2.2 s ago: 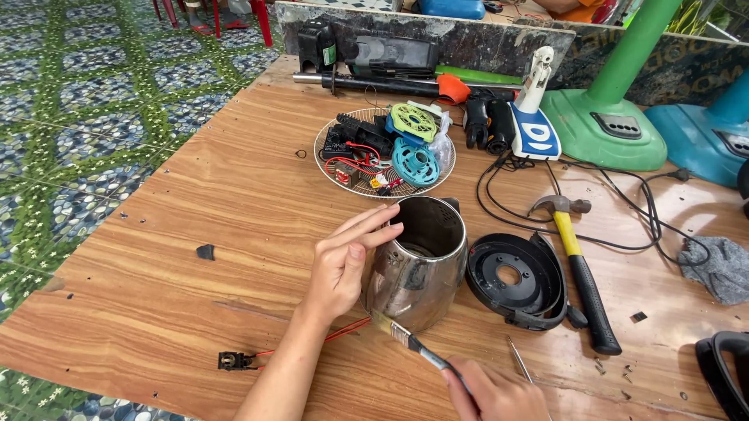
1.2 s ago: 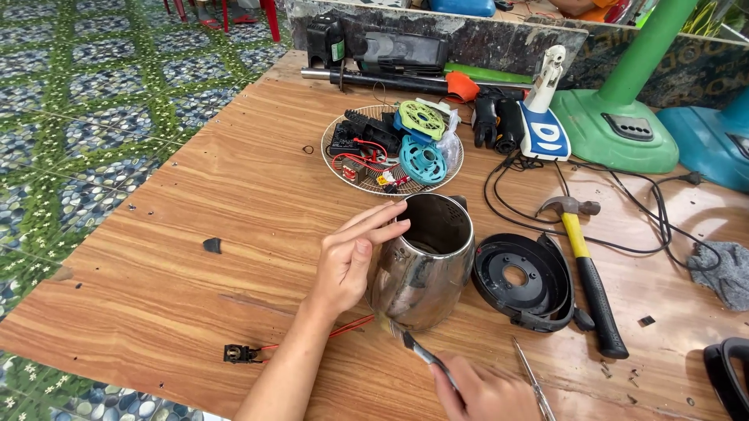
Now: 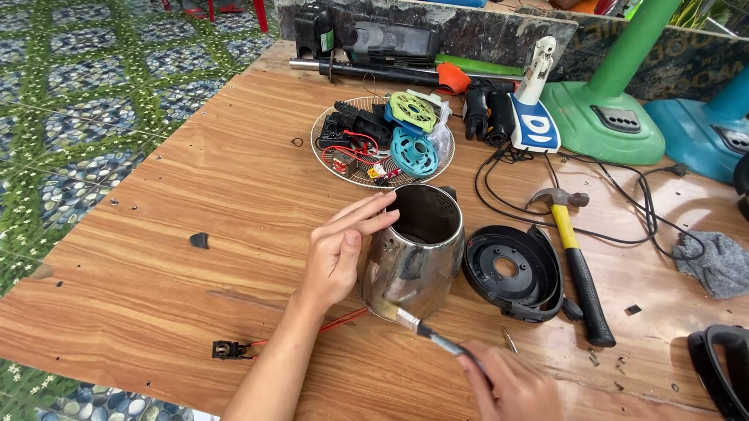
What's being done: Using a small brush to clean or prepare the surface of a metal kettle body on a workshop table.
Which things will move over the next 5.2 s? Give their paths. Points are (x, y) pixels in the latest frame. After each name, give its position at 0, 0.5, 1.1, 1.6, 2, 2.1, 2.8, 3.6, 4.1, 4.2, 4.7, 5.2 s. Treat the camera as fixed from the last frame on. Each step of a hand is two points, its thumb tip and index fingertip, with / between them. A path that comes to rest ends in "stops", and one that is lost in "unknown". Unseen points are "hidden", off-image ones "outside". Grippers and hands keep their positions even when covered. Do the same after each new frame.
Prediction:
small paintbrush with black and grey handle: (438, 339) (437, 341) (458, 337) (479, 317) (473, 332) (499, 307) (466, 300) (455, 311) (460, 306) (489, 290) (482, 293) (467, 303)
right hand: (466, 358)/(466, 346) (470, 361)/(469, 349) (491, 359)/(491, 345) (510, 344)/(508, 330) (502, 351)/(500, 336) (530, 333)/(524, 319) (498, 308)/(491, 298) (486, 309)/(480, 305) (489, 312)/(479, 305) (513, 304)/(504, 294) (508, 307)/(497, 296) (495, 312)/(484, 304)

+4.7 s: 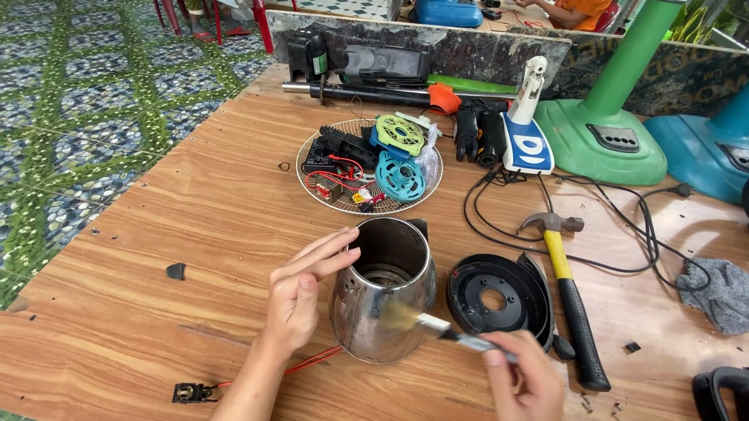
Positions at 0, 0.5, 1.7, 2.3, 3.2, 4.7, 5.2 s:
small paintbrush with black and grey handle: (454, 336) (439, 347) (477, 348) (501, 354) (502, 344) (487, 344) (450, 355)
right hand: (481, 353)/(470, 340) (468, 358)/(458, 347) (506, 359)/(515, 349) (540, 374)/(536, 355) (544, 371)/(538, 348) (525, 358)/(520, 339) (488, 361)/(483, 342)

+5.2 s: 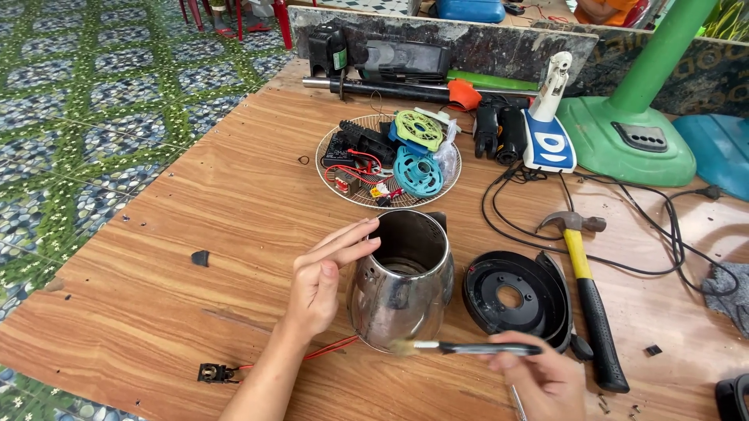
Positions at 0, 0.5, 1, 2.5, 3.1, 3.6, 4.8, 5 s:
small paintbrush with black and grey handle: (466, 347) (462, 348) (474, 345) (473, 344) (494, 340) (507, 344) (492, 347) (458, 352)
right hand: (505, 355)/(500, 336) (496, 352)/(488, 335) (509, 352)/(504, 334) (514, 351)/(509, 332) (526, 351)/(521, 332) (542, 360)/(538, 340) (524, 360)/(519, 341) (492, 359)/(488, 342)

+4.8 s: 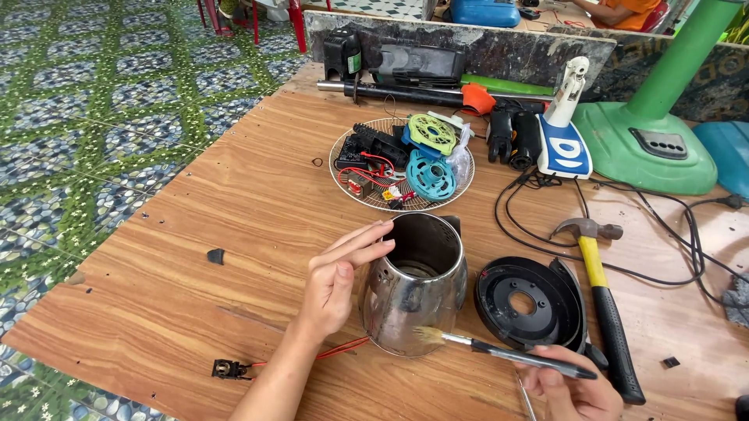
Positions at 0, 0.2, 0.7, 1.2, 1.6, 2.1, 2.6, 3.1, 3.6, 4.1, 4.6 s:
small paintbrush with black and grey handle: (503, 353) (468, 358) (497, 357) (492, 357) (483, 357) (484, 358) (505, 353) (477, 358) (516, 352) (507, 351) (478, 358)
right hand: (536, 368)/(531, 349) (503, 366)/(500, 348) (531, 373)/(525, 352) (531, 369)/(523, 350) (518, 371)/(514, 350) (523, 369)/(518, 350) (541, 369)/(536, 350) (519, 370)/(514, 351) (547, 368)/(541, 349) (548, 366)/(545, 346) (523, 371)/(517, 351)

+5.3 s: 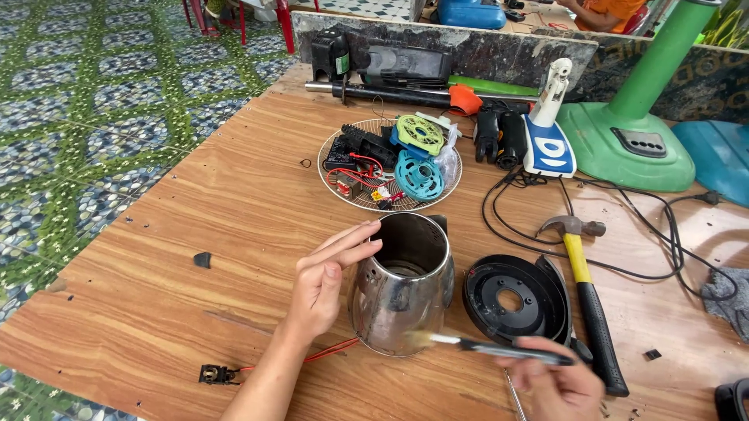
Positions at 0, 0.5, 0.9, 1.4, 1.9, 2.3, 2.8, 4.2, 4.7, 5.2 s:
small paintbrush with black and grey handle: (489, 349) (455, 360) (459, 356) (471, 354) (460, 359) (458, 358) (460, 361) (467, 358) (472, 357) (451, 361)
right hand: (529, 362)/(525, 341) (495, 370)/(487, 349) (490, 361)/(485, 342) (507, 367)/(500, 348) (493, 368)/(486, 351) (490, 368)/(482, 351) (490, 373)/(482, 353) (499, 366)/(495, 348) (500, 366)/(497, 348) (478, 366)/(473, 350)

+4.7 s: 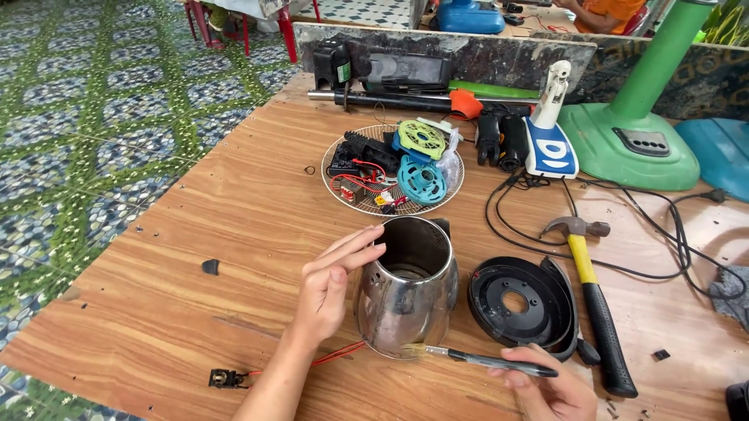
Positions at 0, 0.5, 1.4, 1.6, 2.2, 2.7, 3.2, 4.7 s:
small paintbrush with black and grey handle: (477, 359) (456, 363) (464, 364) (462, 362) (501, 354) (513, 364) (490, 365) (477, 371)
right hand: (505, 368)/(502, 350) (483, 368)/(478, 352) (494, 371)/(492, 354) (493, 370)/(491, 354) (526, 363)/(521, 346) (553, 357)/(542, 346) (524, 356)/(513, 346) (486, 386)/(485, 365)

